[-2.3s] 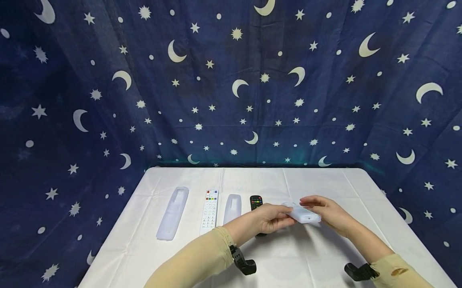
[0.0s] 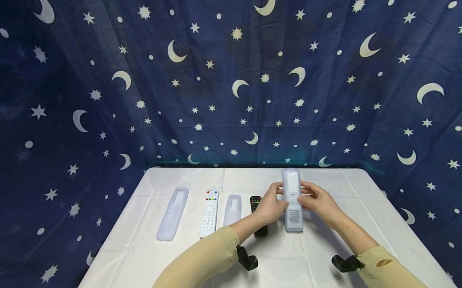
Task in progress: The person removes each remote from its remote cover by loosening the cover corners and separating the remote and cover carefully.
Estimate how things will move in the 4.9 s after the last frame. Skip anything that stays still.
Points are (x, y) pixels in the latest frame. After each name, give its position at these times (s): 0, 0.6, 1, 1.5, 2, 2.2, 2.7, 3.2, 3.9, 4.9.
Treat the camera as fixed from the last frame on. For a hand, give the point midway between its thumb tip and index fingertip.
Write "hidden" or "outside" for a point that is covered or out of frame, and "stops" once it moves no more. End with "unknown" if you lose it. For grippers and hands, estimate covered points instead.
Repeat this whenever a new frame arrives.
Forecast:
left hand: (288, 194) (288, 192) (290, 188) (292, 175) (292, 175) stops
right hand: (300, 190) (300, 189) (301, 190) (302, 192) (302, 182) (303, 175) (302, 174) (304, 174) (305, 175) (305, 179)

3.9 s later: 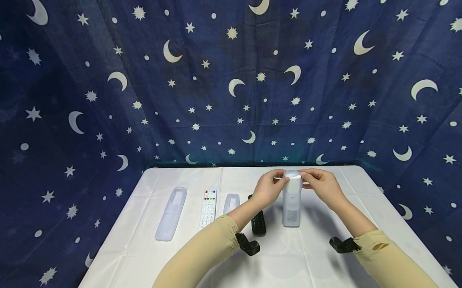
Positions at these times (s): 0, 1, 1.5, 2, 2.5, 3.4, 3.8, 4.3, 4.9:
left hand: (290, 175) (291, 176) (288, 176) (284, 175) (283, 177) (285, 184) (286, 185) stops
right hand: (302, 172) (302, 176) (299, 178) (299, 180) (299, 182) (301, 184) (303, 185) (303, 188) (302, 189)

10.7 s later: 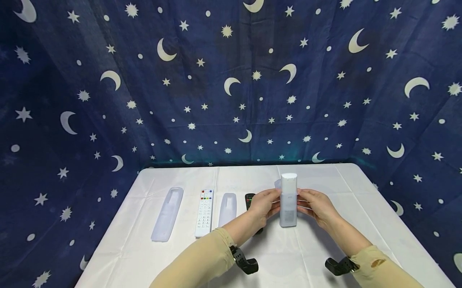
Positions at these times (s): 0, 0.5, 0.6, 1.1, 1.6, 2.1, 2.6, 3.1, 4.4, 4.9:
left hand: (283, 191) (282, 194) (282, 194) (281, 196) (281, 198) (282, 198) (280, 199) (279, 201) (288, 201) (288, 200)

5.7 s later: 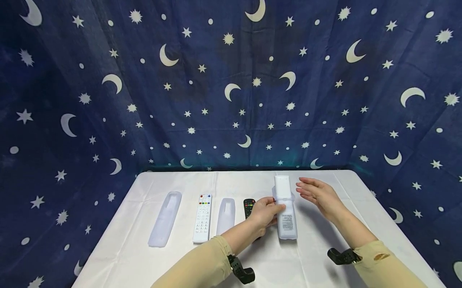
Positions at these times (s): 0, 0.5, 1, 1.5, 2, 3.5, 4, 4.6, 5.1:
translucent silicone remote cover: (286, 217) (286, 217) (286, 217) (286, 217) (285, 217) (287, 220) (281, 227) stops
right hand: (303, 182) (297, 178) (291, 179) (288, 181) (289, 181) (293, 183) (287, 185) stops

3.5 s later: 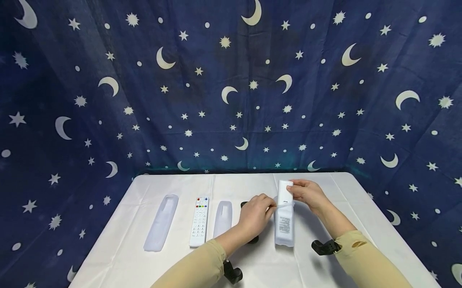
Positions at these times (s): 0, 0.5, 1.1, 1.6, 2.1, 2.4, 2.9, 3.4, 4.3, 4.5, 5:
translucent silicone remote cover: (284, 223) (278, 230) (278, 232) (279, 232) (280, 235) (278, 233) (279, 227) (279, 228) (283, 229) (282, 231) (279, 238)
left hand: (278, 209) (284, 208) (285, 207) (285, 210) (288, 218) (286, 215) (272, 204) (273, 205) (275, 212) (275, 208) (289, 210)

